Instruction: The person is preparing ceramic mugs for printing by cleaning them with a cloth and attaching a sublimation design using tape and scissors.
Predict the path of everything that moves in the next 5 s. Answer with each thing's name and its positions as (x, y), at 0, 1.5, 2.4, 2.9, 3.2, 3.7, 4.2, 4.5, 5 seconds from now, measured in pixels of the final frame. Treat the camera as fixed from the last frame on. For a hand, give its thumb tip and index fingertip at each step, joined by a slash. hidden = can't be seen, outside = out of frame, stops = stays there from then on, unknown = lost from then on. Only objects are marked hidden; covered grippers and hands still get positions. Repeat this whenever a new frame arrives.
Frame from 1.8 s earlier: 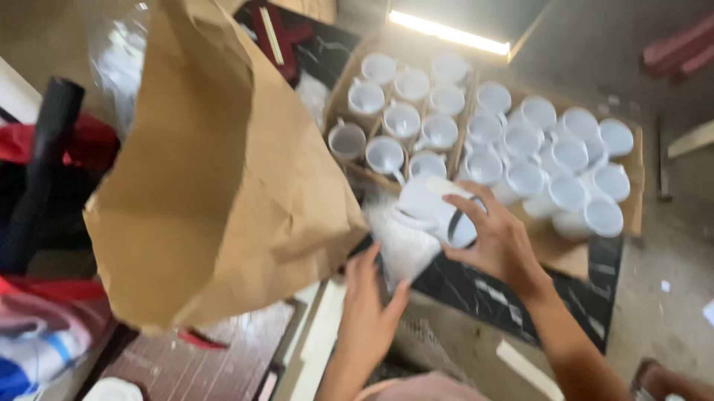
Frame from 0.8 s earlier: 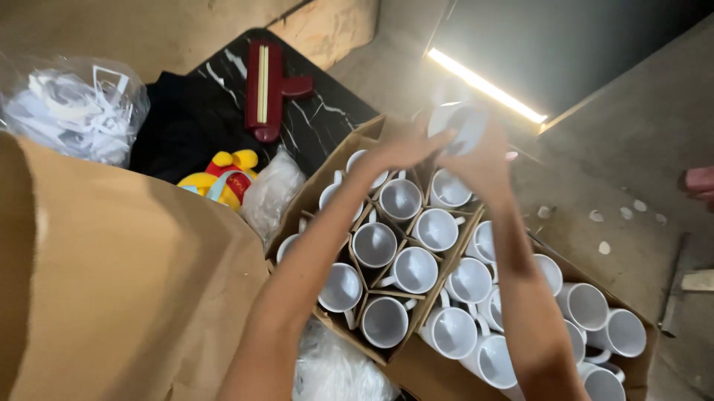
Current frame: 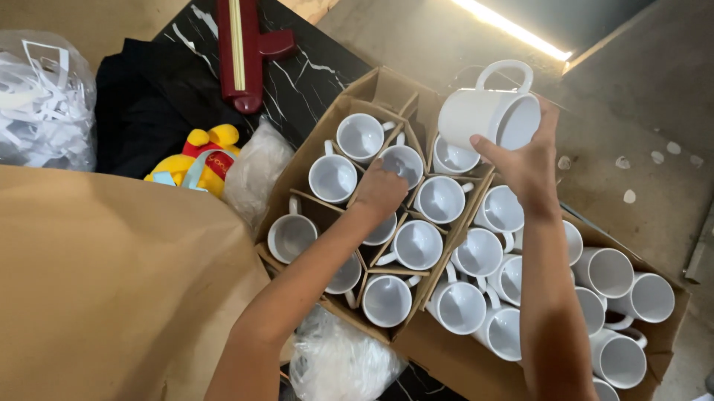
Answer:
white ceramic mug: (489, 117) (521, 124) (533, 106) (542, 114) (549, 115) (556, 115) (554, 117) (524, 110) (428, 98)
white ceramic mug: (400, 167) (390, 164) (384, 108) (365, 113) (389, 119) (399, 122) (389, 120) (386, 147) (346, 201)
left hand: (400, 192)/(393, 194) (441, 136)/(442, 134) (443, 113)/(431, 88) (449, 107)/(455, 104) (482, 120)/(486, 118) (478, 142)/(489, 134) (415, 146)/(428, 144) (431, 157)/(433, 155) (411, 150)/(409, 135)
right hand: (474, 140)/(521, 99) (507, 145)/(564, 102) (516, 126)/(576, 85) (526, 137)/(590, 91) (531, 138)/(594, 93) (540, 140)/(610, 96) (539, 138)/(604, 97) (515, 136)/(563, 87) (432, 132)/(447, 60)

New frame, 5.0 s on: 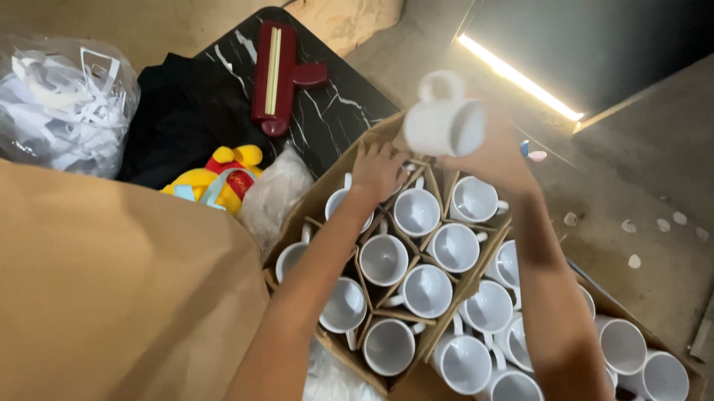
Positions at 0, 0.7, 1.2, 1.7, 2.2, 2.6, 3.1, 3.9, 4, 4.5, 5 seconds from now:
white ceramic mug: (444, 126) (412, 134) (409, 136) (423, 152) (428, 158) (429, 156) (429, 165) (431, 152) (431, 152) (436, 143) (440, 139)
left hand: (406, 172)/(406, 155) (366, 141)/(363, 121) (387, 153)/(371, 128) (394, 153)/(385, 142) (385, 157)/(390, 144) (390, 157)/(395, 143) (380, 173)/(392, 146) (370, 184)/(373, 158) (370, 186)/(374, 159) (364, 178)/(371, 167) (363, 182)/(369, 161)
right hand: (440, 161)/(470, 94) (442, 166)/(413, 115) (437, 165)/(422, 107) (452, 180)/(426, 129) (441, 180)/(412, 143) (437, 177)/(414, 143) (452, 189)/(412, 150) (458, 140)/(439, 121) (460, 146)/(443, 124) (456, 140)/(455, 120) (479, 185)/(475, 178)

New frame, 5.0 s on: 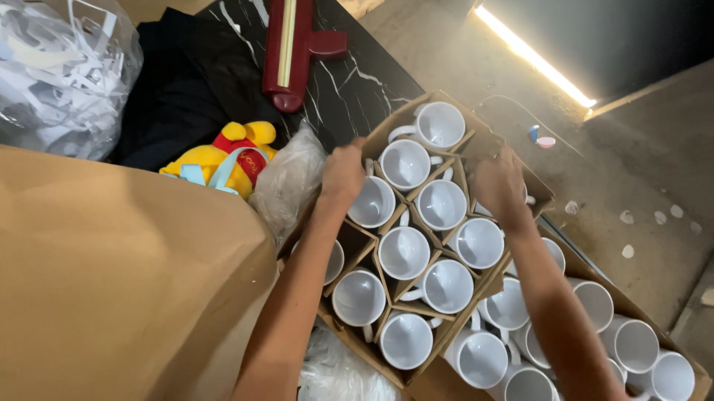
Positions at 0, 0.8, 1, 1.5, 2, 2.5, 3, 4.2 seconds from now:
white ceramic mug: (499, 195) (512, 188) (519, 180) (514, 181) (504, 195) (495, 189) (489, 182) (498, 171)
left hand: (356, 162)/(363, 141) (355, 148)/(359, 134) (356, 149)/(360, 135) (357, 148)/(359, 137) (358, 149)/(359, 123) (354, 142)/(356, 122) (355, 144)/(358, 125) (327, 238)/(331, 210)
right hand: (474, 171)/(470, 163) (482, 204)/(491, 161) (485, 177)/(510, 155) (488, 180)/(518, 158) (484, 222)/(475, 167) (478, 213)/(476, 160) (469, 195)/(484, 160) (473, 146)/(481, 144)

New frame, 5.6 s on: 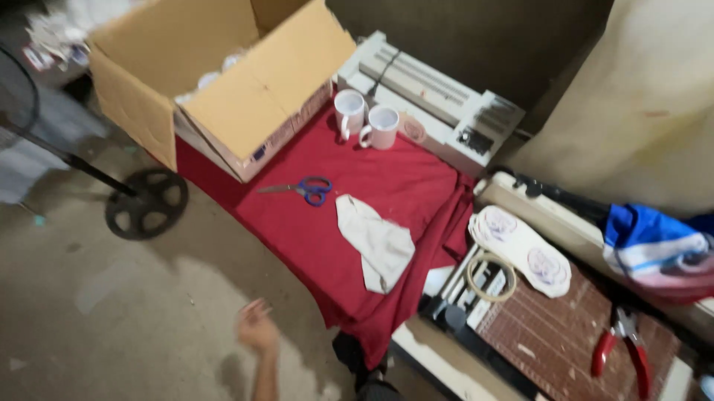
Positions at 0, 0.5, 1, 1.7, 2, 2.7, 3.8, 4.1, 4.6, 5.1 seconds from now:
white ceramic mug: (382, 127) (382, 127) (382, 127) (382, 127) (382, 127) (374, 79) (365, 99) (375, 81) (371, 86) (365, 87)
printed sublimation paper strip: (411, 128) (411, 128) (411, 128) (411, 128) (411, 128) (398, 71) (319, 114) (340, 122) (344, 132) (355, 119)
left hand: (257, 308)/(258, 302) (227, 364)/(228, 368) (268, 290)/(275, 287) (249, 166)/(258, 168) (270, 152)/(277, 157) (288, 119)/(294, 121) (280, 6)/(331, 28) (306, 28)/(343, 53) (296, 79)/(324, 41) (326, 68)/(324, 33)

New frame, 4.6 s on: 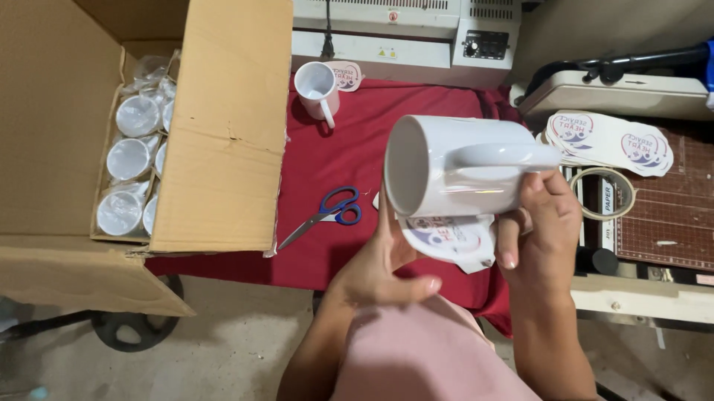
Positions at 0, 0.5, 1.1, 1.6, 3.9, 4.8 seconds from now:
white ceramic mug: (460, 166) (453, 172) (420, 184) (442, 202) (708, 244) outside
white ceramic mug: (317, 89) (317, 89) (317, 89) (317, 89) (320, 101) (357, 137)
printed sublimation paper strip: (446, 236) (449, 209) (435, 160) (500, 184) hidden hidden
left hand: (435, 284)/(389, 166) (450, 224)/(390, 160) (419, 222)/(402, 187) (469, 225)/(456, 196) (341, 121)/(318, 96) (333, 145)/(340, 143)
right hand: (540, 177)/(522, 176) (530, 192)/(514, 193) (482, 211)/(478, 218) (507, 245)/(506, 249) (695, 211)/outside (392, 116)/(417, 86)

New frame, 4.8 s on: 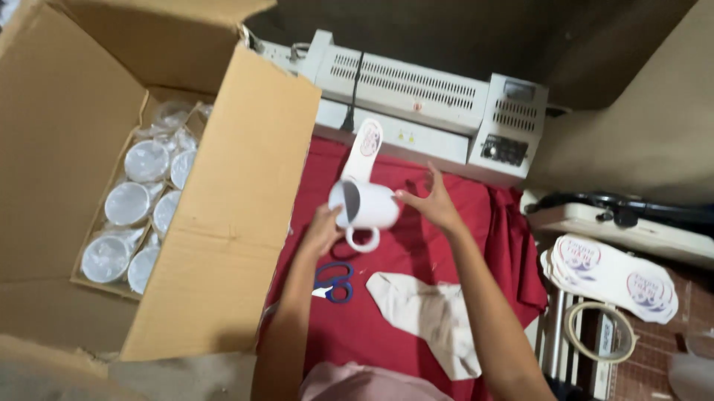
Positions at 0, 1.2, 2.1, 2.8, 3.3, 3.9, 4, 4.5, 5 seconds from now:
white ceramic mug: (364, 207) (424, 340) outside outside outside outside outside outside outside
printed sublimation paper strip: (364, 150) (431, 319) outside outside hidden hidden hidden hidden hidden
left hand: (338, 207)/(346, 205) (390, 318)/(409, 314) (534, 384)/(554, 390) outside (552, 394)/(567, 359) outside outside (534, 359)/(509, 302) (502, 352)/(474, 303)
right hand: (401, 194)/(430, 165) (442, 364)/(427, 355) outside outside outside outside outside outside outside

